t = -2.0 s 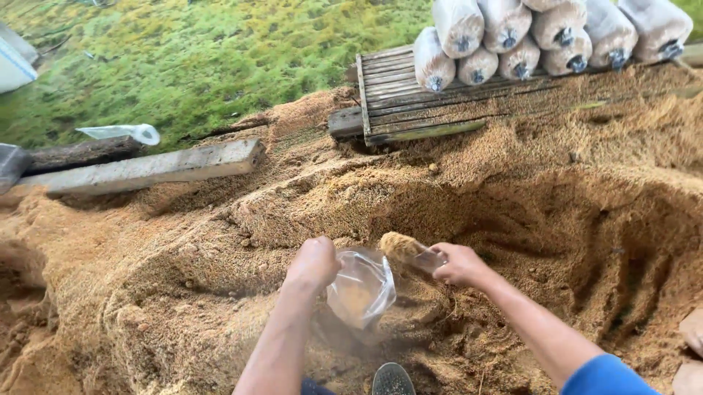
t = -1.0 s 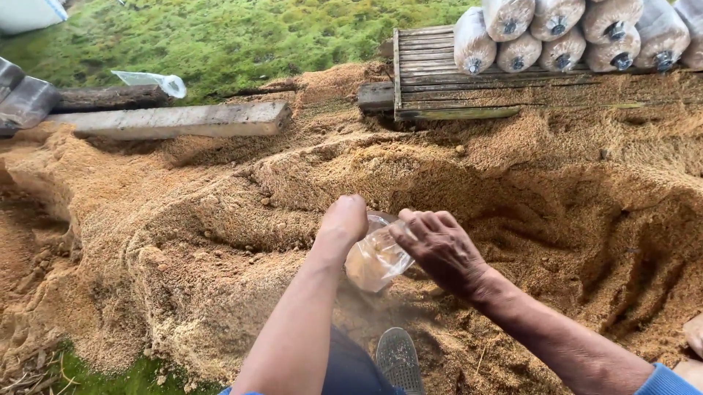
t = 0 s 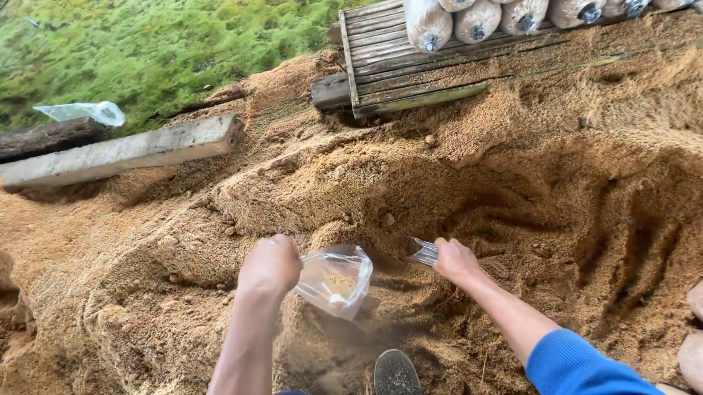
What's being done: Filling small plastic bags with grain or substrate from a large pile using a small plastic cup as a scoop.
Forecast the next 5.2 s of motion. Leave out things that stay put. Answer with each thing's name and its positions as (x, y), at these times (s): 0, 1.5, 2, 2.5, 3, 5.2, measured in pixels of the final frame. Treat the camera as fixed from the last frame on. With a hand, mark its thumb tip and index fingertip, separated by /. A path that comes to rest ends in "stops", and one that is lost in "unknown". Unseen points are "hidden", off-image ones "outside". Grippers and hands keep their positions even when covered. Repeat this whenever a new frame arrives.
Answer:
clear plastic bag of substrate: (334, 282) (455, 276) (479, 282) (467, 272) (463, 268) (478, 244)
clear plastic scoop cup: (425, 253) (540, 243) (520, 279) (484, 265) (557, 231) (638, 205)
left hand: (290, 263)/(293, 271) (425, 266)/(426, 268) (454, 262)/(450, 265) (440, 261)/(443, 257) (438, 257)/(438, 262) (475, 265)/(461, 216)
right hand: (437, 267)/(437, 255) (573, 271)/(551, 239) (563, 299)/(544, 276) (521, 279)/(502, 268) (615, 255)/(589, 231) (628, 224)/(646, 213)

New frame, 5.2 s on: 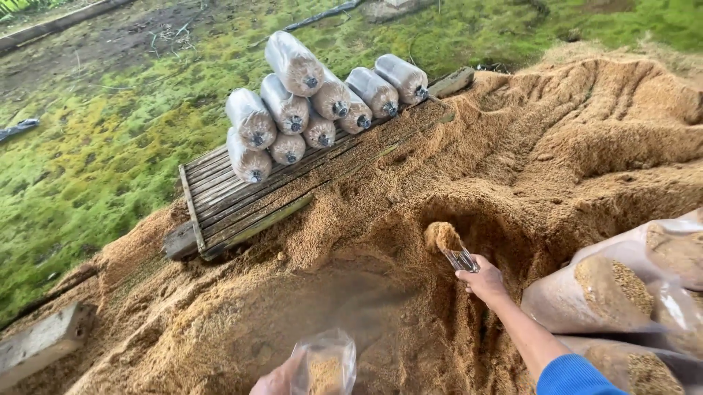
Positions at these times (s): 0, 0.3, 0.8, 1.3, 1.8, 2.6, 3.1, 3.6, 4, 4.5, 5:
clear plastic bag of substrate: (325, 365) (321, 384) outside outside outside outside outside outside (327, 390) outside outside
clear plastic scoop cup: (457, 255) (455, 280) (369, 366) outside (446, 310) (435, 292) (425, 274) (445, 288) (435, 269) (434, 267) (412, 343)
left hand: (326, 392)/(304, 342) (310, 394)/(308, 361) outside/(302, 393) outside/(292, 383) outside/(291, 389) outside/(311, 394) (294, 390)/outside unknown
right hand: (457, 274)/(467, 258) (461, 305)/(462, 278) (398, 386)/(383, 349) (352, 383)/(345, 371) (463, 341)/(466, 333) (442, 317)/(449, 307) (439, 294)/(442, 276) (445, 305)/(455, 303) (429, 280)/(438, 276) (435, 288)/(441, 271) (425, 370)/(416, 332)

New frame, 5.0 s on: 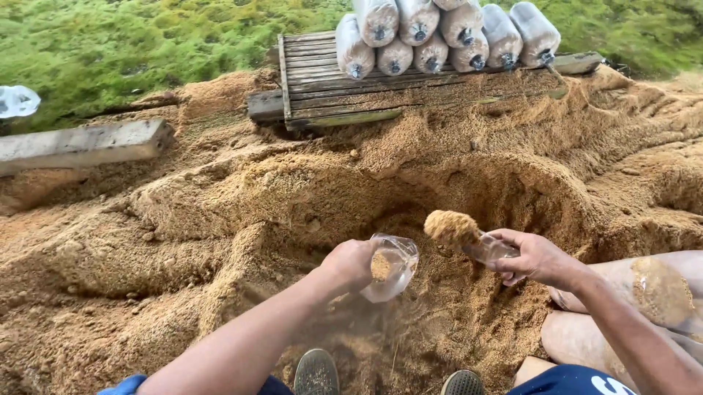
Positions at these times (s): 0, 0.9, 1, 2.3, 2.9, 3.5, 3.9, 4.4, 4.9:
clear plastic bag of substrate: (389, 268) (353, 245) (350, 246) (357, 253) (379, 246) (372, 262) stops
clear plastic scoop cup: (481, 247) (436, 220) (450, 214) (489, 217) (508, 219) (427, 240) (384, 245) (414, 225) (502, 206)
left hand: (360, 273)/(379, 253) (338, 229)/(340, 239) (330, 228)/(332, 235) (324, 252)/(346, 233) (378, 258)/(368, 226) (358, 270)/(364, 247) (358, 264)/(358, 253) (353, 262)/(356, 248) (344, 259)/(366, 245)
right hand: (488, 267)/(485, 242) (459, 236)/(459, 211) (470, 238)/(477, 208) (481, 223)/(488, 224) (502, 236)/(512, 227) (448, 264)/(446, 235) (410, 250)/(396, 235) (445, 235)/(434, 206) (504, 240)/(516, 227)

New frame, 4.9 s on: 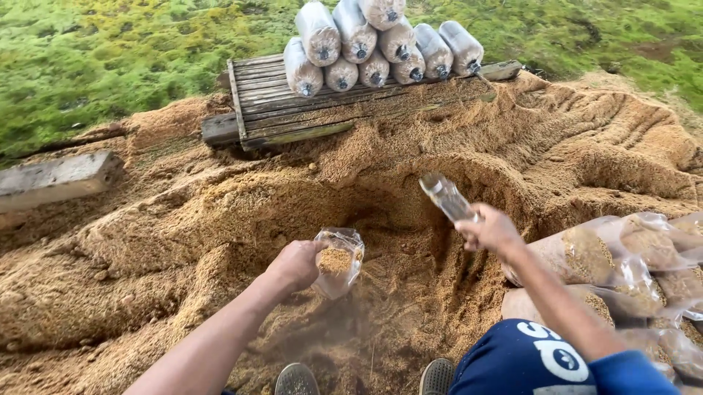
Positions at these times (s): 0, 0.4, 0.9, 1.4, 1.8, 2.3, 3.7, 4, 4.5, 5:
clear plastic bag of substrate: (337, 262) (341, 256) (342, 252) (338, 254) (340, 254) (344, 263) (341, 261) (330, 262) (348, 270) (344, 287)
clear plastic scoop cup: (448, 200) (452, 273) (434, 231) (431, 216) (443, 211) (406, 238) (345, 317) (349, 319) (369, 328) (374, 344)
left hand: (310, 267)/(329, 252) (322, 250)/(330, 239) (322, 246)/(335, 241) (320, 253)/(333, 239) (312, 262)/(331, 236) (330, 275)/(334, 248) (319, 263)/(326, 256) (310, 258)/(324, 252) (319, 264)/(335, 273) (312, 264)/(337, 253)
right hand: (454, 230)/(463, 217) (453, 292)/(457, 293) (432, 243)/(436, 245) (426, 224)/(431, 222) (441, 229)/(450, 218) (423, 255)/(415, 234) (385, 287)/(348, 278) (394, 289)/(349, 276) (400, 316)/(384, 304) (408, 321)/(392, 314)

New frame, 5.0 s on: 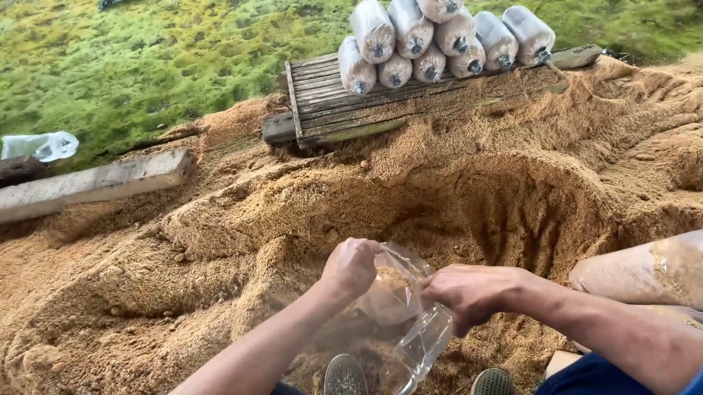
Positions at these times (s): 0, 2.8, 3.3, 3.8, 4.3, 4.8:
clear plastic bag of substrate: (393, 285) hidden hidden (394, 286) (400, 292) (398, 299)
clear plastic scoop cup: (423, 346) (566, 237) (572, 233) (557, 241) (504, 251) (442, 280)
right hand: (459, 326)/(442, 318) (551, 240)/(555, 250) (551, 236)/(560, 245) (546, 254)/(556, 256) (511, 277)/(509, 253) (473, 294)/(455, 264)

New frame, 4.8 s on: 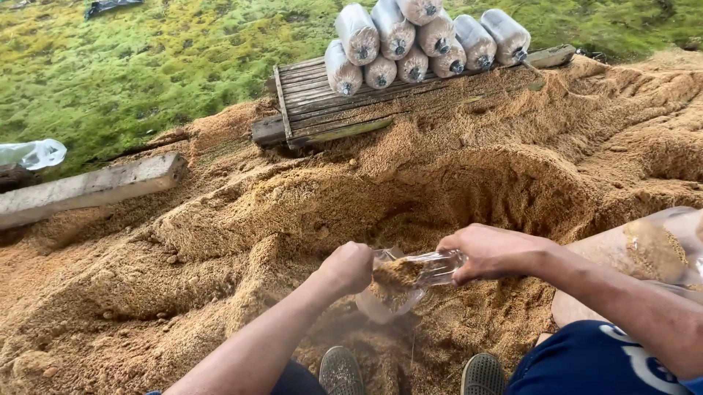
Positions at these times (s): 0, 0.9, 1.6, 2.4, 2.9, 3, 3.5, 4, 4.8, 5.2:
clear plastic bag of substrate: (388, 291) (374, 307) (362, 331) (380, 324) (390, 320) (392, 320) (387, 303) (385, 306) (383, 302) (392, 302)
clear plastic scoop cup: (428, 269) (395, 282) (392, 276) (309, 275) (315, 261) (327, 255) (414, 243) (436, 270) (409, 254) (404, 226)
left hand: (366, 276)/(364, 281) (338, 305)/(337, 306) (323, 335)/(320, 338) unknown
right hand: (457, 280)/(440, 254) (425, 271)/(412, 263) (416, 280)/(411, 275) (324, 283)/(320, 279) (328, 274)/(322, 260) (341, 263)/(332, 254) (432, 258)/(416, 235) (462, 283)/(438, 263) (440, 245)/(416, 232) (427, 231)/(420, 215)

